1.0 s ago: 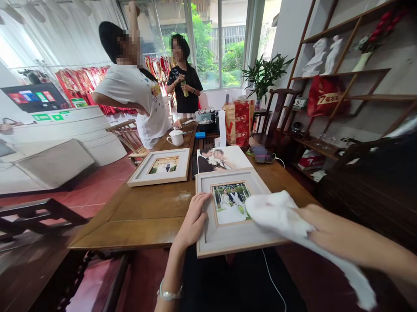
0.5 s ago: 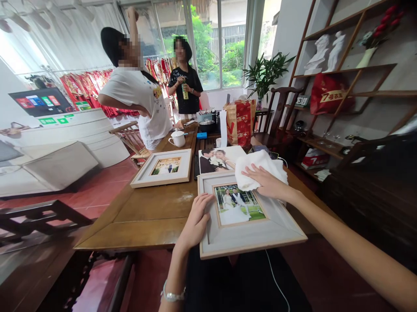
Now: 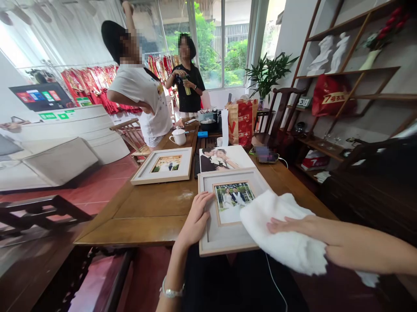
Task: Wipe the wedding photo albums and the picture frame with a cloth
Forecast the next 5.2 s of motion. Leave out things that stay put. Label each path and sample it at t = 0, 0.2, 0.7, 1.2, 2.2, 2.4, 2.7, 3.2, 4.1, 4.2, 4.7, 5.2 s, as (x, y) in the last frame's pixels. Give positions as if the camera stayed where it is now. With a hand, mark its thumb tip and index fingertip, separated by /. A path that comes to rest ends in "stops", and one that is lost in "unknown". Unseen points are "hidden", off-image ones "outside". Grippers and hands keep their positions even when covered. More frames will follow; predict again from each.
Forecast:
white cloth: (283, 229) (271, 200) (246, 182) (275, 227) (273, 227) (264, 188) (240, 210) (267, 218) (234, 169) (252, 174) (246, 203) (270, 188)
left hand: (206, 213)/(217, 196) (206, 213)/(217, 196) (206, 213)/(217, 196) (206, 213)/(217, 197) (208, 211)/(215, 195) (209, 210)/(216, 195) (208, 204)/(215, 195) (210, 212)/(216, 194) (207, 215)/(216, 196) stops
right hand: (310, 248)/(272, 231) (285, 217)/(259, 203) (257, 202)/(231, 188) (308, 249)/(265, 230) (297, 248)/(255, 226) (271, 207)/(251, 190) (241, 237)/(221, 212) (285, 238)/(250, 224) (235, 188)/(221, 181) (251, 186)/(236, 178) (260, 223)/(230, 206) (290, 206)/(263, 191)

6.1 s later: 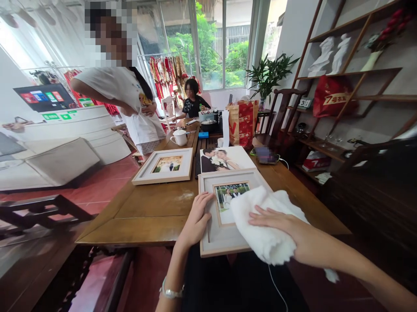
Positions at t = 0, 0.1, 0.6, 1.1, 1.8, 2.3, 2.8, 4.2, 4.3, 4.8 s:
white cloth: (268, 222) (262, 206) (248, 188) (273, 228) (253, 190) (273, 224) (260, 173) (253, 168) (246, 179) (288, 240)
right hand: (282, 246)/(250, 224) (271, 227)/(244, 208) (260, 205)/(234, 192) (285, 254)/(259, 230) (266, 209)/(236, 197) (304, 255)/(265, 237) (256, 189)/(241, 174) (253, 184)/(237, 170) (254, 197)/(231, 183) (310, 260)/(277, 239)

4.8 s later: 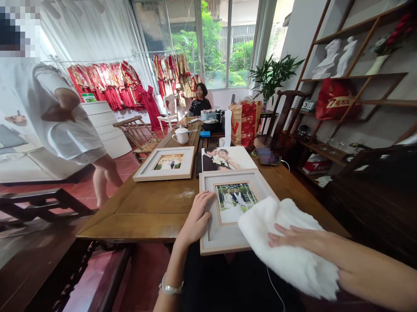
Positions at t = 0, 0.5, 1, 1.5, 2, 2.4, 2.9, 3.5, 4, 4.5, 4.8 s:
white cloth: (288, 241) (249, 171) (255, 213) (260, 240) (258, 182) (245, 204) (276, 207) (245, 233) (263, 188) (221, 180) (230, 182)
left hand: (207, 215)/(218, 195) (207, 215)/(217, 195) (207, 215)/(218, 195) (207, 215)/(218, 195) (207, 215)/(218, 195) (207, 215)/(218, 196) (207, 215)/(218, 195) (207, 201)/(214, 191) (208, 209)/(216, 194) stops
right hand: (310, 261)/(278, 239) (257, 186)/(239, 169) (274, 229)/(247, 207) (282, 272)/(242, 243) (262, 199)/(240, 180) (258, 222)/(226, 206) (292, 226)/(262, 209) (268, 254)/(226, 244) (270, 203)/(247, 187) (222, 187)/(207, 178) (232, 188)/(224, 190)

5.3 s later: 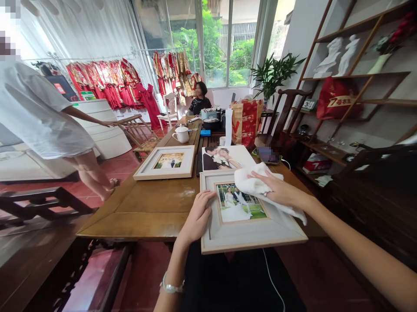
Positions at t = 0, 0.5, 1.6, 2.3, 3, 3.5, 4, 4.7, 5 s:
white cloth: (258, 182) (254, 234) (262, 197) (270, 198) (262, 219) (265, 216) (252, 175) (275, 223) (258, 180)
right hand: (266, 193)/(248, 177) (278, 260)/(231, 239) (273, 217)/(239, 197) (277, 220)/(245, 197) (284, 242)/(243, 220) (275, 235)/(243, 213) (255, 192)/(234, 175) (304, 243)/(259, 227) (263, 194)/(242, 179)

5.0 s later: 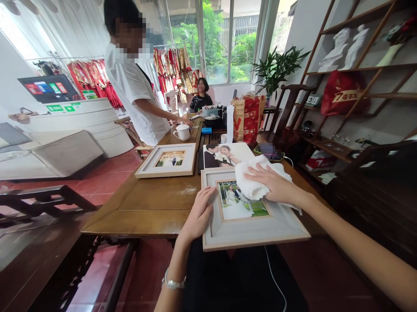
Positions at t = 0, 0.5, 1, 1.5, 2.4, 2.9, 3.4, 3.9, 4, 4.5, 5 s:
white cloth: (261, 178) (243, 222) (238, 192) (235, 172) (257, 181) (260, 241) (263, 178) (262, 199) (272, 224) (261, 180) (252, 213)
right hand: (265, 192)/(244, 176) (265, 244)/(218, 224) unknown

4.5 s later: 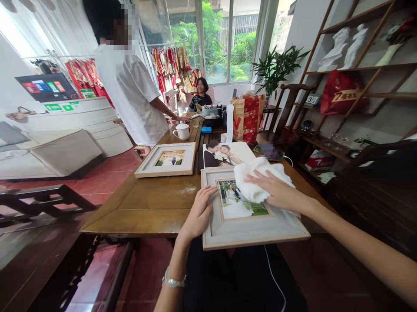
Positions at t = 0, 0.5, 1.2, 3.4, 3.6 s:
white cloth: (261, 179) (252, 212) (255, 175) hidden (241, 164)
right hand: (271, 198)/(244, 183) (270, 230)/(235, 210) (257, 187)/(239, 175) unknown

